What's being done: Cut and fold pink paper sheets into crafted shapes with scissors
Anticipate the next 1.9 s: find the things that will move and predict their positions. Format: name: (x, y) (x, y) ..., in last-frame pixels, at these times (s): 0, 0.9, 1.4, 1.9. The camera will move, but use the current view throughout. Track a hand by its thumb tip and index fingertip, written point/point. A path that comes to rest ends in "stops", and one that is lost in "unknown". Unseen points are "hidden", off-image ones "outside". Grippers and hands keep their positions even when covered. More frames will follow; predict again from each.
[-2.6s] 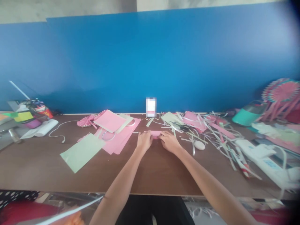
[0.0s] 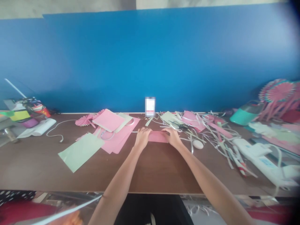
right hand: (162, 132)/(161, 132) (162, 136)/(157, 136) (162, 138)/(155, 136) (159, 136)/(159, 137)

